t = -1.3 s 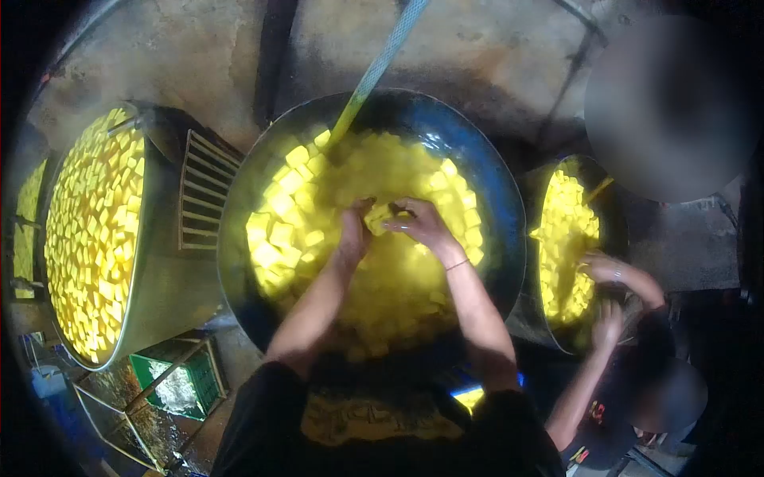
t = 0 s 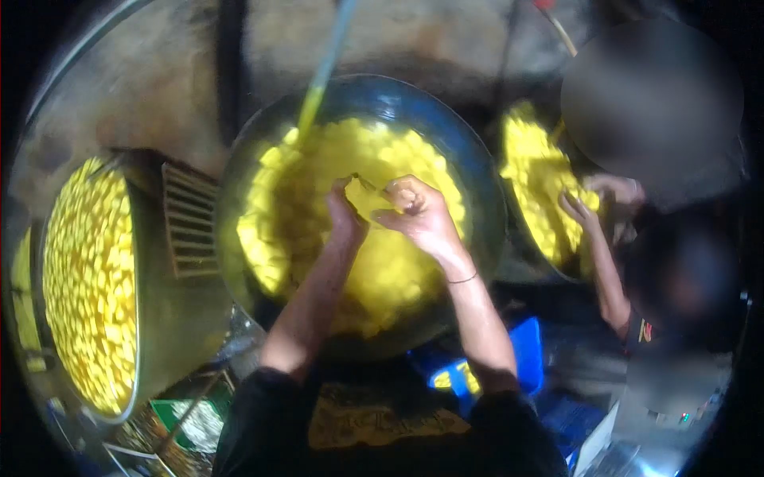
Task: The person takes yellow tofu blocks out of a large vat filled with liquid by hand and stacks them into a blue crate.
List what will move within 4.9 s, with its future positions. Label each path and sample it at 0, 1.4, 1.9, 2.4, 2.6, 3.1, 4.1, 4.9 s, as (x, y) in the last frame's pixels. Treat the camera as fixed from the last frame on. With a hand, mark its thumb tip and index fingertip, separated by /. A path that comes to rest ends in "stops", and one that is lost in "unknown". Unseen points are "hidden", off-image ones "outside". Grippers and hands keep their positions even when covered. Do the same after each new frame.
stack of yellow tofu blocks: (369, 199) (437, 391) hidden hidden hidden hidden hidden hidden
stack of yellow tofu blocks: hidden hidden hidden hidden hidden hidden (321, 186) (422, 208)
left hand: (346, 179)/(359, 172) (486, 312)/(491, 280) (360, 249)/(359, 235) (369, 236)/(369, 227) (387, 206)/(388, 200) (387, 192)/(384, 178) (304, 178)/(312, 167) (398, 182)/(414, 180)
right hand: (382, 214)/(385, 190) (442, 378)/(451, 371) (451, 265)/(454, 251) (413, 237)/(411, 233) (409, 180)/(409, 177) (385, 160)/(389, 154) (328, 163)/(326, 165) (425, 229)/(432, 190)

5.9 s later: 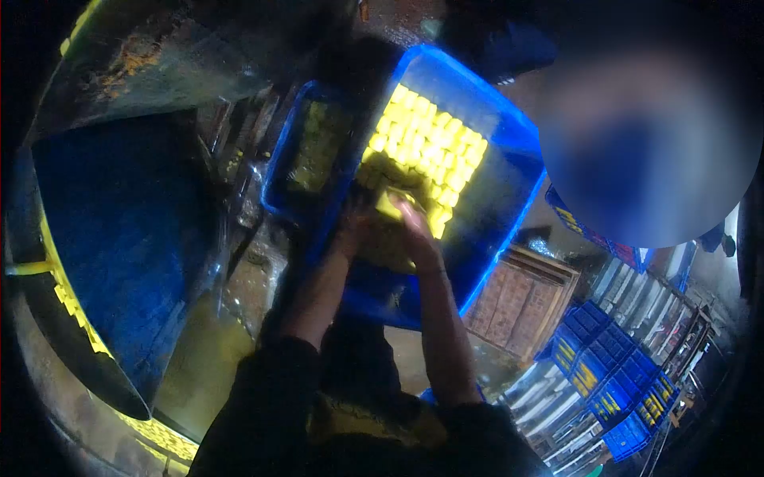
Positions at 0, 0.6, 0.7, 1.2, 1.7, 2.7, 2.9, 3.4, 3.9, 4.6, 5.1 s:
stack of yellow tofu blocks: (395, 204) (363, 278) (285, 338) hidden hidden hidden hidden hidden hidden hidden hidden
stack of yellow tofu blocks: hidden hidden hidden hidden hidden (54, 289) (53, 306) (68, 367) hidden (325, 248) hidden
left hand: (374, 224)/(373, 202) (345, 301)/(346, 272) (254, 368)/(246, 339) (142, 322)/(134, 310) (83, 290)/(80, 285) (58, 279)/(57, 267) (54, 308)/(49, 294) (70, 372)/(63, 369) unknown
right hand: (390, 210)/(387, 195) (395, 284)/(395, 265) (329, 317)/(327, 283) (115, 272)/(114, 263) (51, 266)/(57, 244) (48, 319)/(43, 294) (48, 326)/(45, 300) (65, 300)/(61, 293) unknown

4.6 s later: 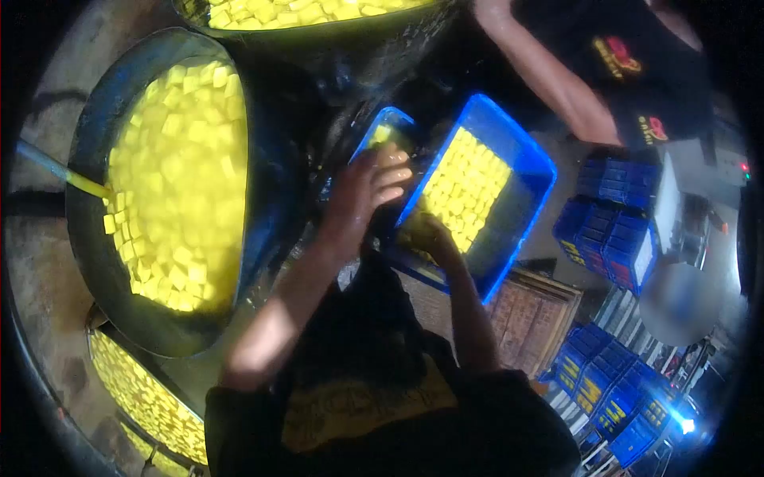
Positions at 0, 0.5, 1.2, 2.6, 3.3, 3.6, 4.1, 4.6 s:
stack of yellow tofu blocks: hidden hidden hidden (124, 195) (103, 283) (93, 255) (332, 157) (445, 242)
left hand: (369, 145)/(393, 148) (167, 195)/(165, 179) (183, 216)/(184, 206) (127, 195)/(128, 179) (96, 291)/(88, 279) (95, 243)/(89, 230) (254, 103)/(350, 105) (391, 133)/(398, 135)
right hand: (421, 226)/(414, 220) (417, 207)/(422, 196) (205, 163)/(205, 164) (98, 220)/(100, 198) (132, 217)/(133, 212) (89, 283)/(80, 266) (311, 209)/(298, 130) (435, 236)/(441, 233)

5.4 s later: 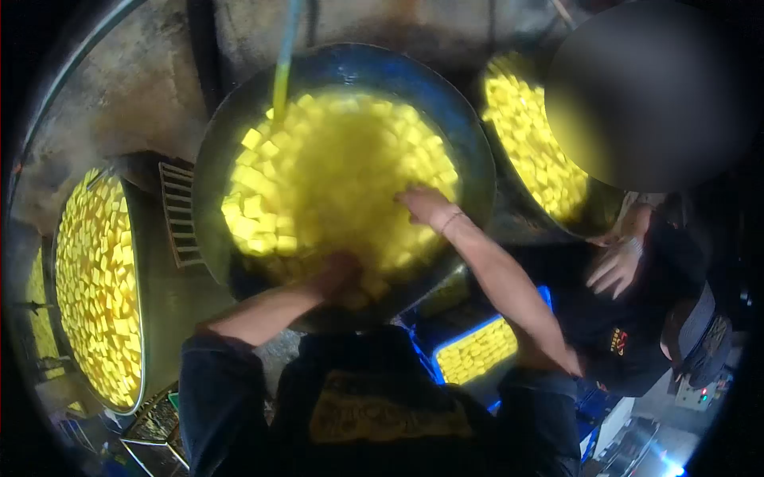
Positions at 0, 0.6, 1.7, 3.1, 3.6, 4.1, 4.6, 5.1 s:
stack of yellow tofu blocks: hidden hidden (331, 154) (506, 228) (469, 345) hidden hidden hidden
left hand: (351, 277)/(357, 266) (347, 208)/(354, 196) (316, 147)/(329, 141) (492, 174)/(520, 194) (537, 292)/(532, 293) (489, 162)/(476, 155) (350, 267)/(360, 255) (342, 200)/(343, 185)
right hand: (411, 213)/(403, 200) (350, 140)/(355, 134) (319, 152)/(325, 140) (496, 253)/(512, 189) (478, 339)/(475, 338) (448, 344)/(457, 344) (405, 199)/(397, 182) (392, 162)/(386, 158)

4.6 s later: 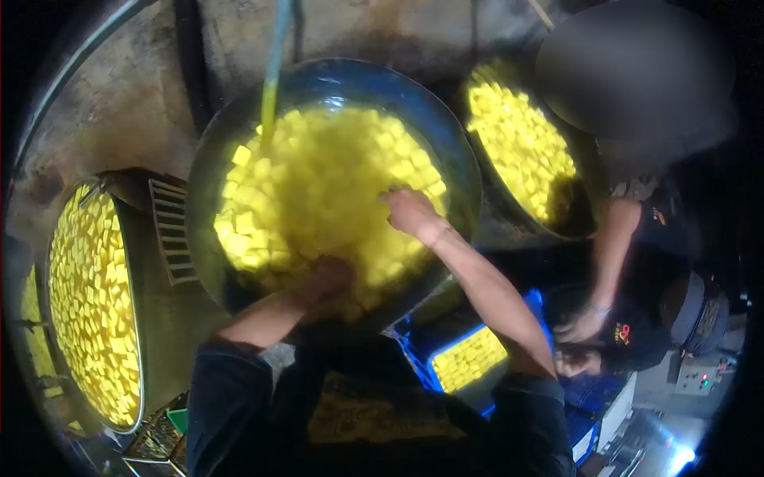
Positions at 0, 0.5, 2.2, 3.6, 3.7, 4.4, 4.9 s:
stack of yellow tofu blocks: hidden hidden (257, 178) (472, 371) (456, 374) hidden hidden
left hand: (341, 282)/(350, 270) (332, 218)/(332, 203) (240, 173)/(245, 163) (512, 297)/(503, 294) (514, 296)/(505, 293) (341, 257)/(348, 239) (351, 234)/(352, 231)
right hand: (394, 215)/(385, 199) (380, 179)/(373, 175) (279, 165)/(278, 160) (474, 364)/(474, 368) (456, 366)/(467, 373) (416, 232)/(416, 213) (365, 218)/(361, 207)

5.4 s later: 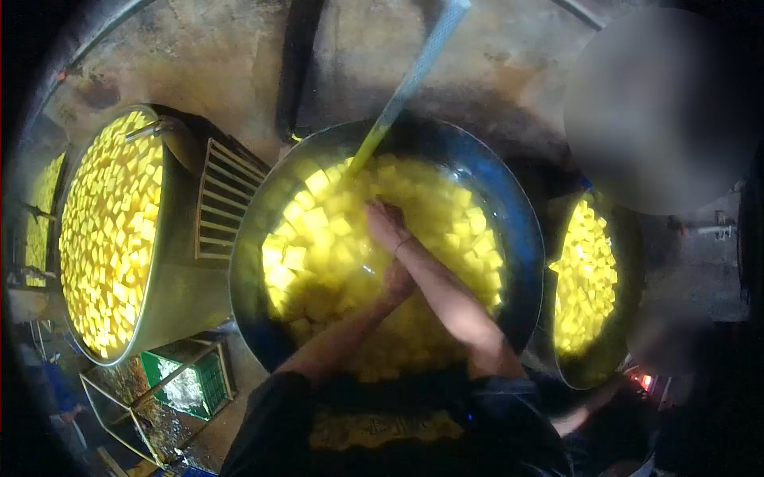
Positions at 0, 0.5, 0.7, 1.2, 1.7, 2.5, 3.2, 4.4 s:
stack of yellow tofu blocks: hidden (400, 244) (400, 250) (345, 230) (326, 229) (475, 450) (424, 431) hidden
left hand: (420, 269)/(413, 258) (382, 240)/(391, 234) (383, 237)/(395, 235) (325, 219)/(339, 211) (313, 217)/(326, 203) (539, 422)/(543, 404) (479, 333)/(472, 300) (357, 222)/(358, 206)
right hand: (368, 220)/(369, 207) (406, 252)/(409, 238) (396, 257)/(405, 241) (361, 213)/(362, 205) (358, 269)/(361, 251) (484, 453)/(481, 444) (431, 421)/(433, 422) (388, 200)/(404, 198)

